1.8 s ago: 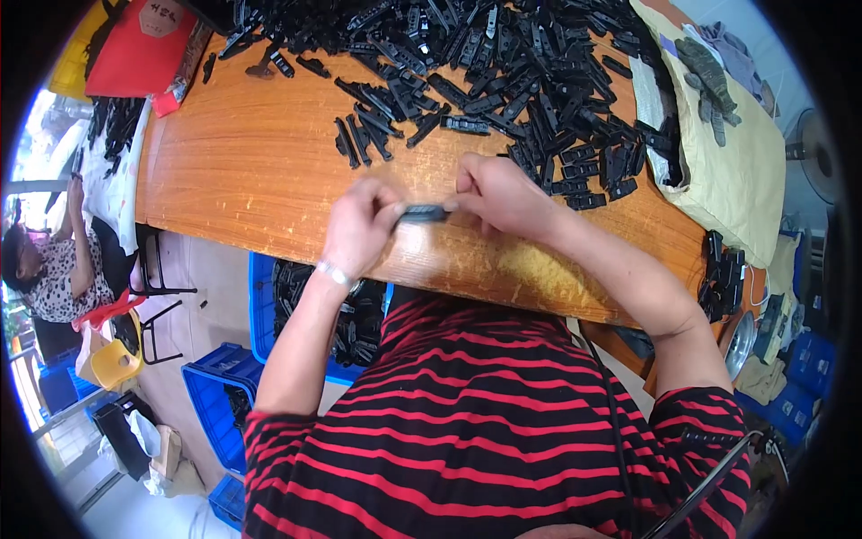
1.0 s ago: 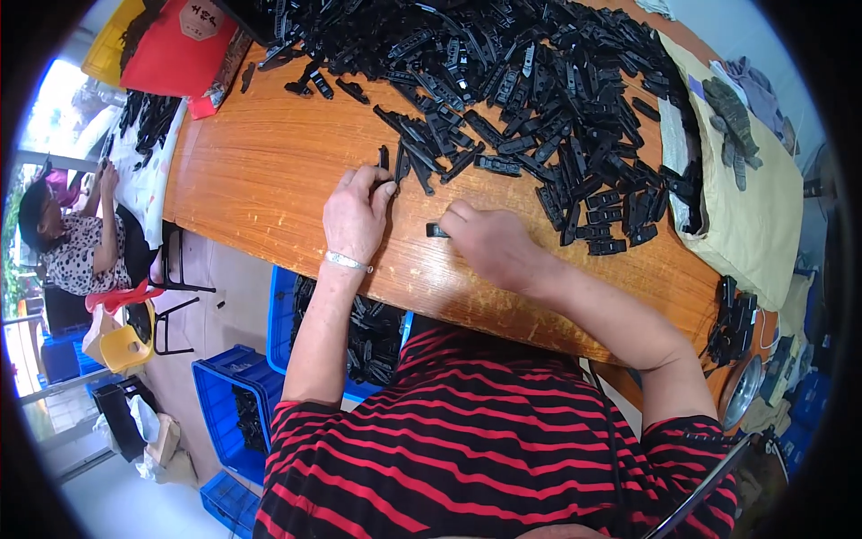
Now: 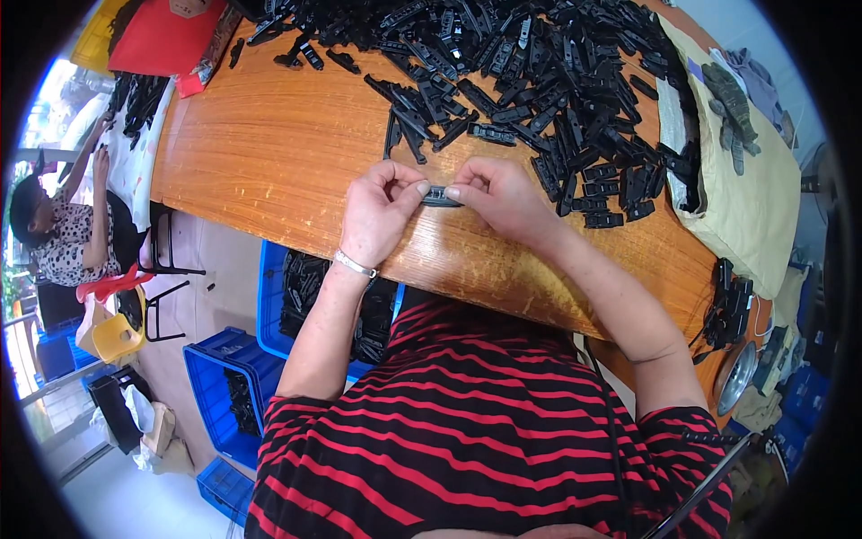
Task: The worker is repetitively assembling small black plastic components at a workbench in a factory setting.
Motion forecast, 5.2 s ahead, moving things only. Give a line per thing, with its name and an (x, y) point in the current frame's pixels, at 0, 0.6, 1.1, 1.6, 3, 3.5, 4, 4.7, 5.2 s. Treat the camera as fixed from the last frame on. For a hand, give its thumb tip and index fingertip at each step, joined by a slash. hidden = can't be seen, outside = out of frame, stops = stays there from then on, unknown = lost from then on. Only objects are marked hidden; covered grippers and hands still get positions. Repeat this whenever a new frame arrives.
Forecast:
black plastic base piece: (492, 135) (492, 135) (492, 135) (492, 135) (454, 171) (452, 187) (449, 190) (442, 191) hidden
black plastic lever piece: hidden hidden hidden hidden (417, 144) (443, 167) (448, 182) (442, 184) hidden
left hand: (423, 185)/(419, 182) (422, 192)/(411, 194) (426, 184)/(414, 188) (428, 187)/(417, 190) (410, 149)/(405, 140) (427, 158)/(420, 143) (432, 173)/(422, 170) (424, 181)/(412, 178) (367, 165)/(348, 147)
right hand: (452, 191)/(457, 192) (448, 194)/(467, 191) (450, 186)/(473, 185) (451, 190)/(473, 187) (472, 182)/(473, 181) (464, 174)/(463, 182) (461, 175)/(473, 187) (456, 192)/(478, 182) (520, 156)/(520, 141)

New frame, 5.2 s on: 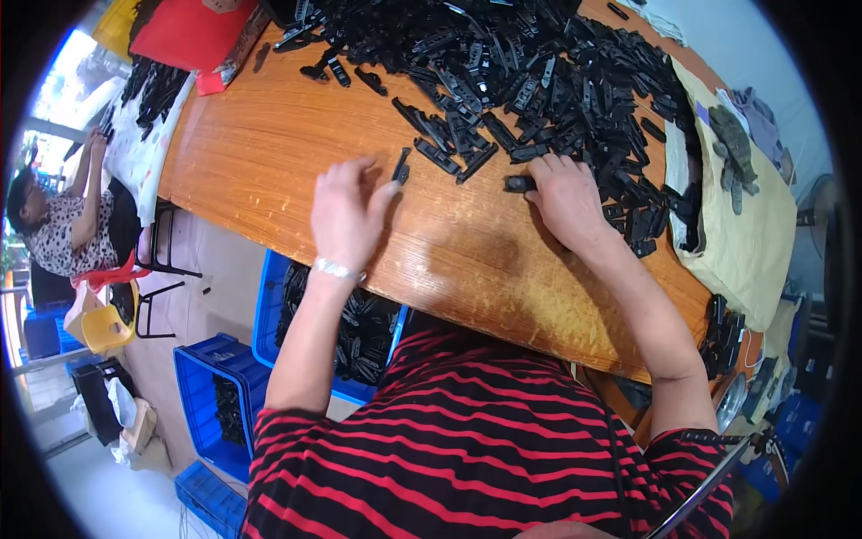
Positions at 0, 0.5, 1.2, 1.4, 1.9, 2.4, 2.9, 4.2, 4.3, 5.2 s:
black plastic base piece: (523, 183) (460, 222) (469, 225) (472, 225) (470, 227) (417, 249) hidden hidden hidden hidden
black plastic lever piece: (400, 168) (418, 182) (473, 219) (475, 218) (473, 218) (422, 242) hidden hidden hidden hidden
black plastic base piece: hidden hidden hidden hidden hidden hidden (487, 208) (483, 213) (484, 214) (360, 298)
black plastic lever piece: (435, 156) (435, 156) (435, 156) (435, 156) (435, 156) (435, 156) (440, 160) (485, 204) (485, 205) (361, 293)
left hand: (386, 187)/(368, 167) (419, 193)/(409, 172) (453, 209)/(445, 205) (455, 209)/(446, 206) (458, 218)/(446, 215) (396, 243)/(389, 238) (429, 163)/(438, 152) (468, 193)/(462, 192) (469, 196)/(462, 195) (350, 247)/(343, 245)
right hand: (532, 189)/(533, 175) (470, 215)/(477, 210) (481, 208)/(490, 215) (481, 209)/(492, 214) (480, 220)/(498, 215) (509, 228)/(528, 215) (502, 223)/(505, 211) (498, 203)/(505, 210) (498, 204)/(505, 211) (519, 227)/(530, 215)

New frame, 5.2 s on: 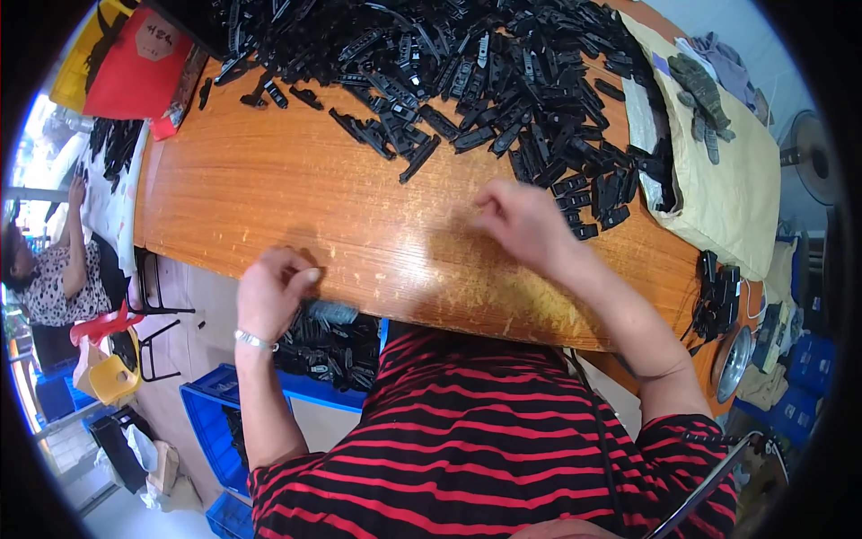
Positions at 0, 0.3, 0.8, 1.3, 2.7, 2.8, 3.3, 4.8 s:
black plastic base piece: hidden hidden (479, 168) (436, 211) (440, 214) (440, 213) (423, 234) hidden
black plastic lever piece: (419, 159) (419, 159) (405, 167) (413, 188) (440, 207) (439, 207) (422, 227) hidden
black plastic base piece: hidden hidden hidden hidden (450, 163) (450, 163) (450, 163) (436, 183)
left hand: (313, 267)/(307, 266) (399, 188)/(385, 179) (396, 183)/(384, 182) (408, 200)/(401, 198) (424, 203)/(413, 202) (424, 203)/(413, 202) (422, 240)/(410, 221) (368, 159)/(373, 144)
right hand: (477, 219)/(487, 204) (513, 186)/(521, 169) (494, 179)/(493, 173) (449, 191)/(446, 166) (453, 207)/(466, 201) (452, 208)/(465, 201) (446, 234)/(454, 218) (454, 188)/(449, 169)

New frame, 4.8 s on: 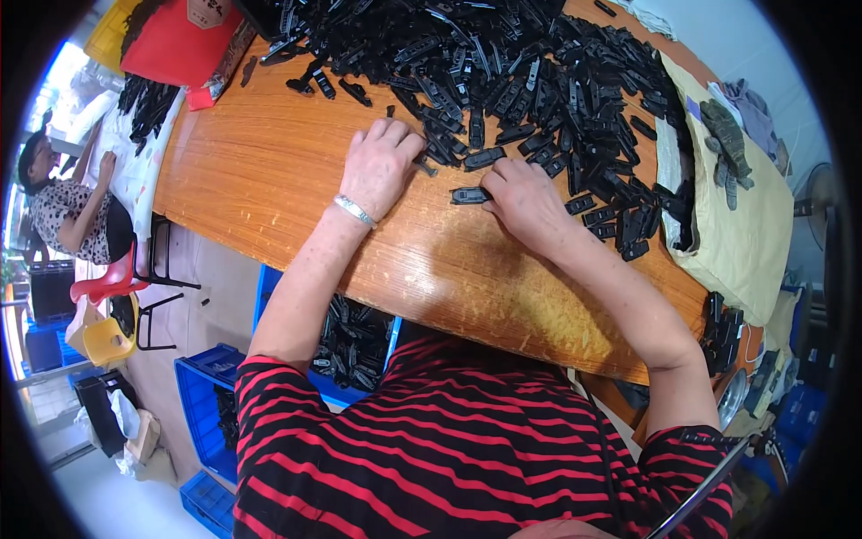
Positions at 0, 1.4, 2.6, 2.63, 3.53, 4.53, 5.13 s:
black plastic base piece: (473, 195) (465, 247) (466, 252) (466, 253) hidden hidden hidden
black plastic lever piece: (420, 163) (464, 240) (465, 246) (465, 247) hidden hidden hidden
black plastic base piece: (483, 158) (483, 158) (483, 158) (483, 158) (481, 171) (477, 219) (477, 219)
black plastic lever piece: hidden (390, 130) (390, 130) (390, 130) (388, 125) (475, 198) (482, 211)
left hand: (410, 161)/(418, 147) (448, 242)/(437, 244) (460, 262)/(448, 245) (461, 262)/(449, 246) (387, 131)/(377, 118) (459, 198)/(453, 169) (465, 198)/(456, 197)
right hand: (488, 203)/(487, 183) (478, 231)/(484, 235) (476, 256)/(480, 233) (475, 258)/(478, 235) (491, 179)/(489, 161) (487, 188)/(487, 188) (498, 207)/(498, 211)

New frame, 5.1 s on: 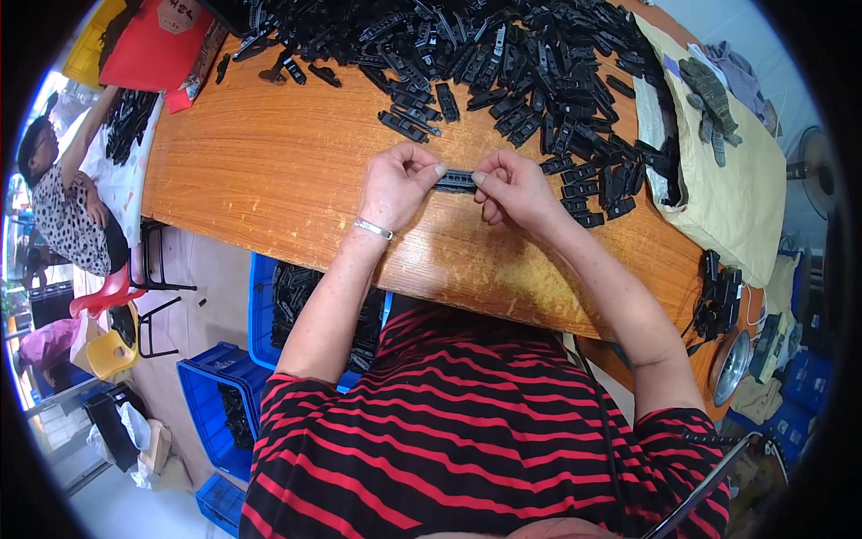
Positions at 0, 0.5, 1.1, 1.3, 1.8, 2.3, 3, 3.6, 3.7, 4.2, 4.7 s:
black plastic base piece: (455, 187) (456, 189) (456, 188) (451, 183) (451, 194) (367, 239) hidden hidden hidden hidden hidden
black plastic lever piece: (457, 177) (456, 179) (456, 182) (451, 178) (448, 189) (367, 231) hidden hidden hidden hidden hidden
black plastic base piece: hidden hidden hidden hidden hidden hidden (503, 145) (450, 194) stops
black plastic lever piece: (401, 127) (401, 127) (401, 127) (401, 127) (401, 127) (401, 127) (401, 127) (412, 132) (427, 143) (453, 186) (455, 189)
left hand: (440, 167)/(432, 166) (443, 173)/(428, 174) (444, 180)/(426, 178) (441, 174)/(424, 171) (447, 208)/(436, 193) (365, 252)/(358, 236) (378, 153)/(377, 137) (407, 148)/(406, 131) (421, 153)/(420, 135) (435, 179)/(433, 172) (435, 183)/(429, 182)
right hand: (475, 173)/(476, 177) (472, 180)/(479, 182) (464, 190)/(487, 189) (462, 185)/(487, 192) (465, 197)/(475, 178) (491, 243)/(491, 211) (511, 159)/(513, 141) (470, 169)/(467, 157) (470, 161)/(464, 153) (469, 187)/(474, 190) (467, 190)/(477, 194)

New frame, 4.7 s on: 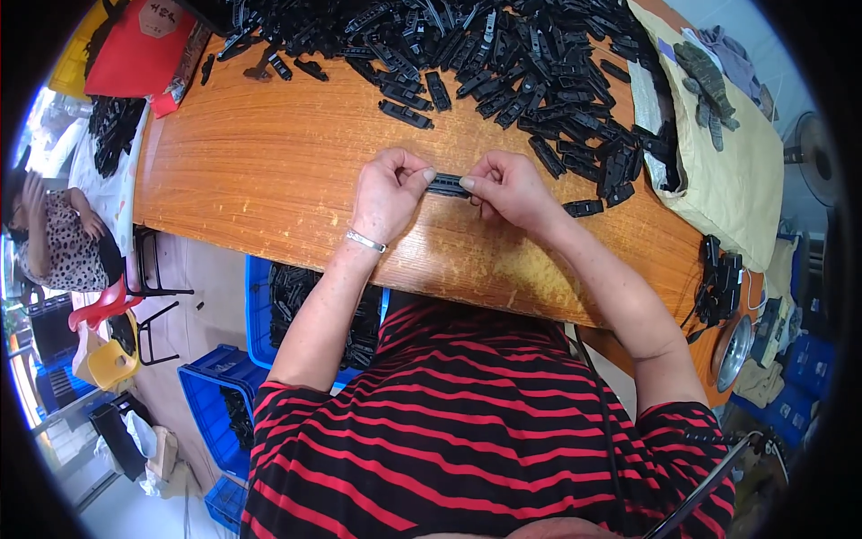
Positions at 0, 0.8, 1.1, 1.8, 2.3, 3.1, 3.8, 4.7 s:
black plastic base piece: (448, 190) (445, 190) (324, 287) hidden hidden hidden hidden hidden
black plastic lever piece: (448, 181) (445, 183) (325, 281) hidden hidden hidden hidden hidden
black plastic base piece: (547, 156) (547, 156) (544, 151) (441, 167) (449, 170) (445, 172) (446, 171) (445, 191)
black plastic lever piece: (405, 115) (405, 115) (405, 115) (412, 127) (447, 153) (444, 164) (446, 161) (443, 184)
left hand: (429, 175)/(422, 174) (421, 181)/(414, 178) (304, 259)/(304, 256) (399, 130)/(405, 112) (428, 139)/(427, 138) (429, 154)/(417, 155) (429, 154)/(415, 156) (436, 198)/(426, 181)
right hand: (461, 181)/(472, 185) (463, 184)/(481, 187) (542, 167)/(554, 156) (452, 174)/(455, 162) (465, 149)/(469, 152) (458, 159)/(468, 166) (457, 158)/(470, 163) (460, 190)/(474, 178)

